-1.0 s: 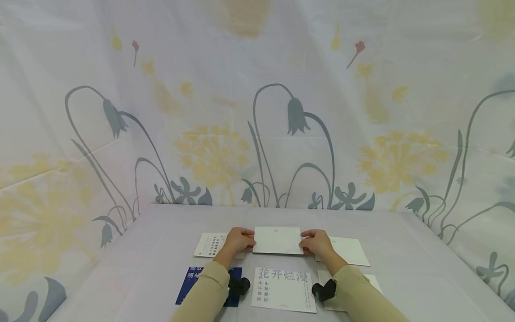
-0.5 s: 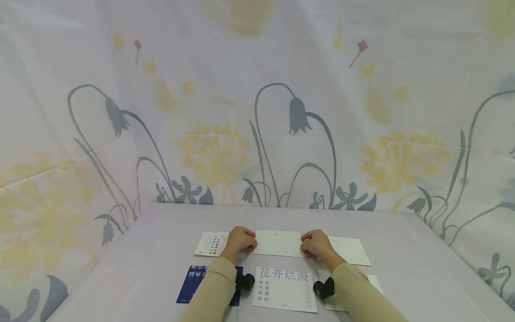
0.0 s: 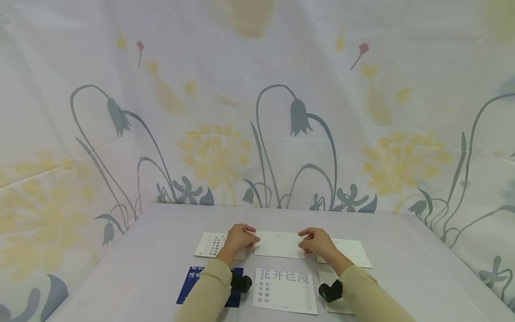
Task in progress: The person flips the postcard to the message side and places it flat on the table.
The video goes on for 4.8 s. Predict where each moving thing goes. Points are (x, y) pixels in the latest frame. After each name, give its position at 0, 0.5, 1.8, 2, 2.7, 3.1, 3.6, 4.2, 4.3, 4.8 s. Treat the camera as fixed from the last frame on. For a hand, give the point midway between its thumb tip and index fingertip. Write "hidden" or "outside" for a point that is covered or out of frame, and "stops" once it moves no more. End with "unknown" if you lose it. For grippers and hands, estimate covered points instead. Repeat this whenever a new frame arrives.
white postcard with large gray characters: (285, 290) (285, 290) (285, 290) (285, 290) (284, 290) (284, 289) (284, 287) (284, 268) (285, 267) (285, 254)
left hand: (260, 236) (263, 236) (269, 275) (268, 279) (264, 294) (264, 296) (264, 292) (263, 264) (262, 261) (259, 246)
right hand: (301, 239) (297, 243) (296, 282) (297, 289) (303, 302) (301, 300) (302, 294) (305, 270) (305, 267) (312, 246)

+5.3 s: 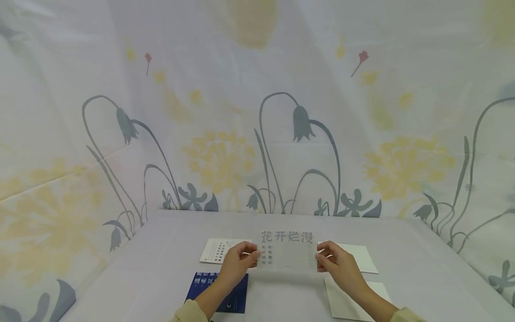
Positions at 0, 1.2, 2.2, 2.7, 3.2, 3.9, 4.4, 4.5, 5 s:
white postcard with large gray characters: (287, 250) (290, 259) (288, 268) (287, 275) (287, 284) (288, 291) (280, 288) stops
left hand: (262, 249) (262, 253) (259, 258) (259, 267) (259, 275) (260, 282) (257, 277) (255, 275) (246, 266)
right hand: (316, 251) (318, 257) (315, 260) (314, 268) (315, 279) (315, 287) (315, 285) (314, 283) (302, 272)

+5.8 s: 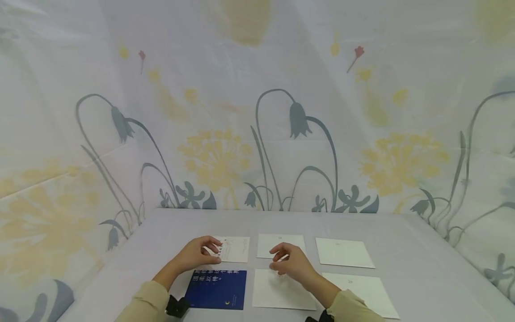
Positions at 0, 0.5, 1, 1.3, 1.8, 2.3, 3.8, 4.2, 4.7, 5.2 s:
white postcard with small dark text: (228, 249) (228, 249) (228, 249) (224, 247) (225, 245) (222, 230) (221, 230) (222, 234) (223, 236) (224, 241)
left hand: (223, 252) (210, 248) (212, 254) (211, 253) (212, 249) (206, 222) (204, 228) (204, 232) (205, 236) (206, 242)
right hand: (271, 258) (248, 249) (244, 255) (245, 255) (244, 248) (246, 225) (247, 226) (250, 228) (250, 235) (250, 241)

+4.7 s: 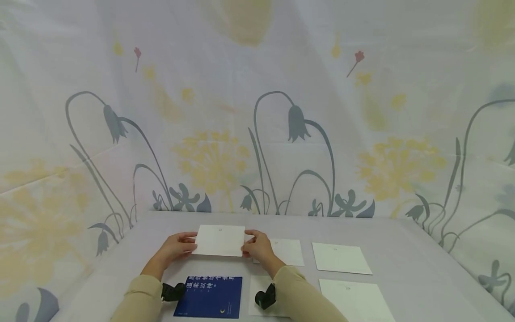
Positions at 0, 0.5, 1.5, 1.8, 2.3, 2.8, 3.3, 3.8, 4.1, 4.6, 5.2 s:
blue postcard with white back: (209, 296) (209, 296) (209, 296) (209, 296) (209, 296) (209, 296) (209, 297) (210, 294) (210, 288) (207, 273) (208, 258)
left hand: (200, 240) (200, 247) (203, 244) (201, 248) (198, 264) (191, 292) (190, 301) (192, 300) (194, 291) (191, 268) (185, 254)
right hand: (246, 239) (246, 245) (242, 244) (239, 249) (235, 262) (229, 288) (233, 307) (235, 301) (235, 287) (236, 263) (236, 264)

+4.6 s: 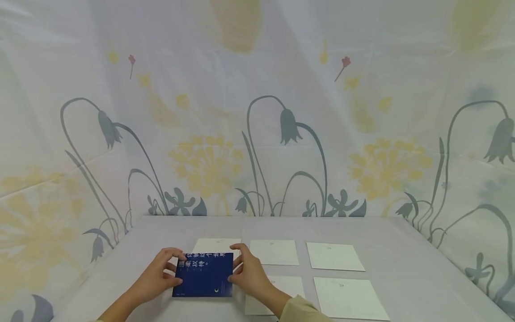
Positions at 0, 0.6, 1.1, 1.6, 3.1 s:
blue postcard with white back: (204, 275) (204, 260) (201, 258) (199, 265) hidden
left hand: (187, 270) (181, 256) stops

